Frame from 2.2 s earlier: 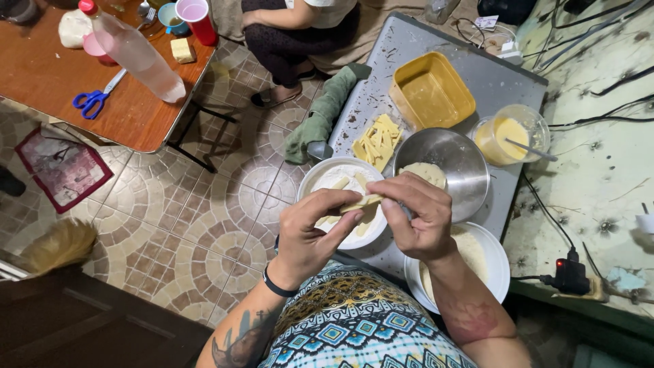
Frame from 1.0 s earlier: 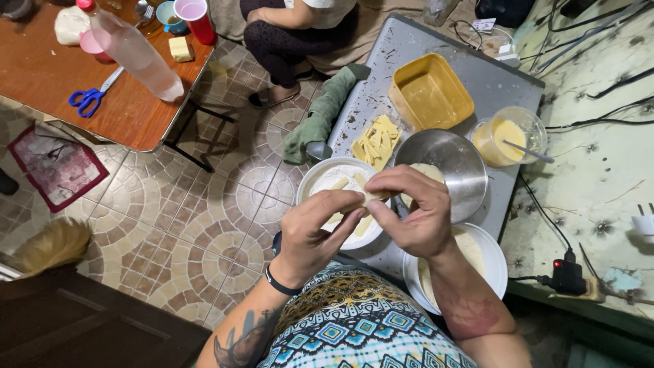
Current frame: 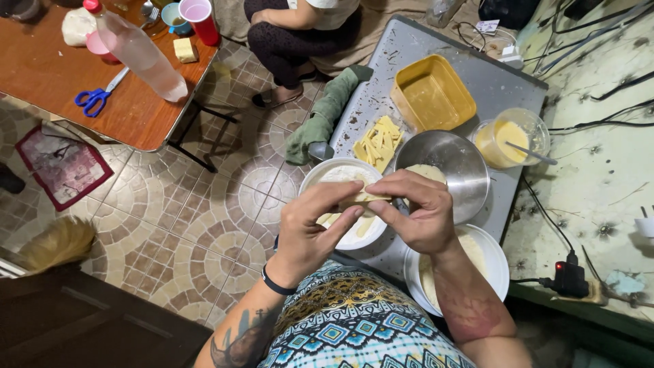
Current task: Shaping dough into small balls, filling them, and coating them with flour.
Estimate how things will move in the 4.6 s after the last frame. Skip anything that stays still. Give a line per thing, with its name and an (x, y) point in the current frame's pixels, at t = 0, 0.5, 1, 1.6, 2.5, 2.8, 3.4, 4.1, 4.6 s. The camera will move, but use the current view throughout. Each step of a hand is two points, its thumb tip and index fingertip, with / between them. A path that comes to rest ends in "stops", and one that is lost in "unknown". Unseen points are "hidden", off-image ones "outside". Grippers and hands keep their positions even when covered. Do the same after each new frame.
left hand: (361, 205)/(362, 184) (361, 205)/(365, 192) (363, 203)/(365, 193) (362, 201)/(364, 187) (361, 208)/(354, 176) (357, 206)/(359, 188) (357, 203)/(359, 182) (362, 215)/(362, 193) (369, 220)/(363, 196)
right hand: (369, 201)/(368, 191) (376, 205)/(371, 187) (367, 207)/(369, 194) (371, 201)/(372, 189) (368, 201)/(368, 190) (367, 202)/(368, 187) (364, 215)/(368, 176) (365, 215)/(368, 195) (369, 210)/(371, 199)

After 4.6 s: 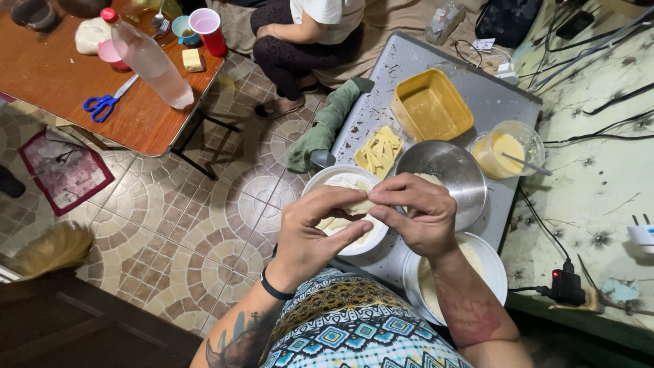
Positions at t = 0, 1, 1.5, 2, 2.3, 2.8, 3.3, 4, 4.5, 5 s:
small filled dough roll: (360, 206) (336, 204) (337, 201) (337, 199) (337, 198) (337, 203) (336, 208) (348, 201) stops
left hand: (371, 220)/(366, 196) (289, 177)/(341, 150) (291, 177)/(352, 146) (286, 171)/(352, 140) (284, 177)/(345, 152) (290, 181)/(349, 154) (287, 187)/(337, 154) (343, 203)/(345, 190) (347, 205)/(348, 192) (348, 204)/(353, 193)
right hand: (371, 211)/(373, 200) (352, 246)/(356, 173) (318, 285)/(325, 178) (320, 299)/(314, 206) (333, 251)/(330, 165) (333, 273)/(334, 180) (337, 233)/(344, 194) (346, 212)/(357, 184) (344, 210)/(349, 201) (349, 213)/(349, 202)

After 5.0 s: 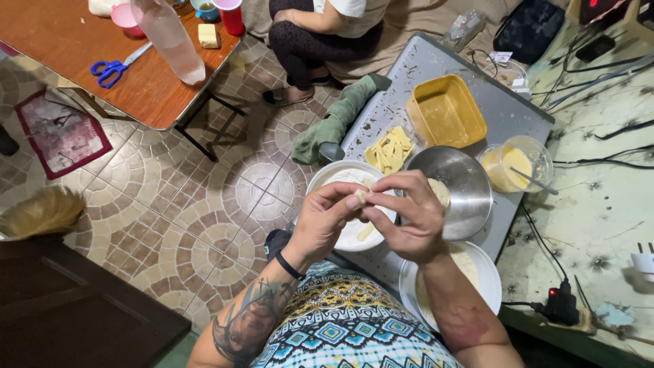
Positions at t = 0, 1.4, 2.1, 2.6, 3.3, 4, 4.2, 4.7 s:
left hand: (359, 198)/(365, 187) (364, 198)/(374, 197) (365, 207)/(374, 193) (368, 204)/(377, 190) (371, 212)/(382, 200) (367, 217)/(381, 180) (363, 216)/(369, 169) (360, 204)/(360, 185)
right hand: (365, 206)/(366, 195) (367, 202)/(368, 194) (380, 208)/(368, 178) (376, 204)/(375, 192) (383, 208)/(374, 192) (373, 207)/(367, 187) (372, 203)/(366, 193) (365, 208)/(367, 187)

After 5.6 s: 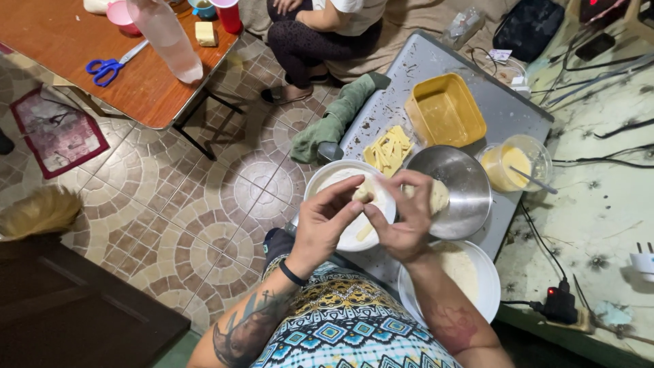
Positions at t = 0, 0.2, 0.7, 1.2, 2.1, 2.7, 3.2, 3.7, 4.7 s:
small filled dough roll: (363, 193) (355, 202) (358, 207) (355, 204) (358, 205) (357, 210) (362, 204) stops
left hand: (363, 205)/(362, 177) (363, 208)/(363, 188) (368, 211)/(363, 194) (366, 206)/(362, 187) (368, 210)/(365, 191) (364, 214)/(359, 196) (362, 206)/(360, 195) (360, 201)/(368, 188) (362, 208)/(358, 187)
right hand: (366, 205)/(379, 179) (375, 211)/(382, 196) (372, 206)/(375, 200) (376, 209)/(373, 197) (372, 206)/(374, 199) (374, 212)/(372, 189) stops

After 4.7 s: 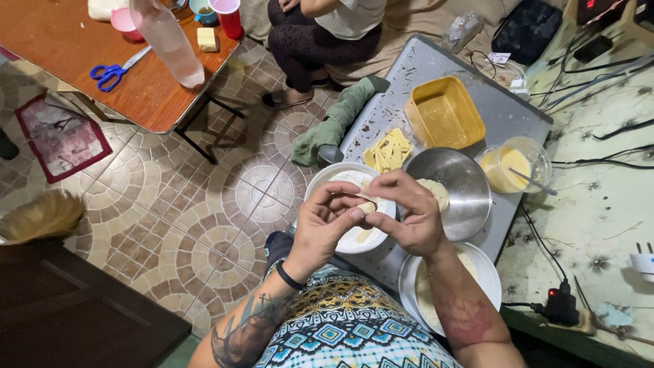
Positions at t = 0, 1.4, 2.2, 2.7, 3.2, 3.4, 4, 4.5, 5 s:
left hand: (361, 209)/(358, 189) (361, 209)/(367, 207) (360, 213)/(362, 201) (359, 212)/(359, 202) (358, 214)/(353, 201) (357, 213)/(353, 204) (354, 202)/(362, 202) (356, 197)/(366, 201) (354, 193)/(367, 200)
right hand: (366, 215)/(367, 191) (369, 223)/(369, 210) (365, 216)/(367, 204) (363, 210)/(365, 194) (364, 215)/(365, 205) (363, 211)/(364, 204) (371, 216)/(369, 183) (367, 210)/(367, 198) (366, 209)/(364, 194)

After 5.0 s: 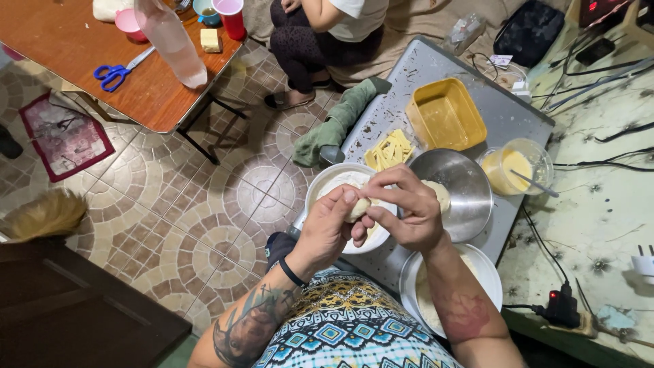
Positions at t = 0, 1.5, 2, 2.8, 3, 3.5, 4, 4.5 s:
small filled dough roll: (359, 209) (344, 195) (345, 198) (347, 203) (346, 205) (346, 202) (353, 206) (352, 199)
left hand: (354, 192)/(367, 199) (317, 164)/(371, 154) (326, 165)/(378, 150) (326, 171)/(357, 171) (331, 173)/(364, 173) (329, 172)/(363, 173) (320, 175)/(366, 163) (314, 172)/(363, 160)
right hand: (366, 208)/(364, 192) (337, 208)/(344, 167) (323, 265)/(328, 175) (351, 245)/(354, 177) (346, 235)/(340, 189) (348, 230)/(346, 190) (364, 235)/(375, 158) (316, 265)/(332, 188)

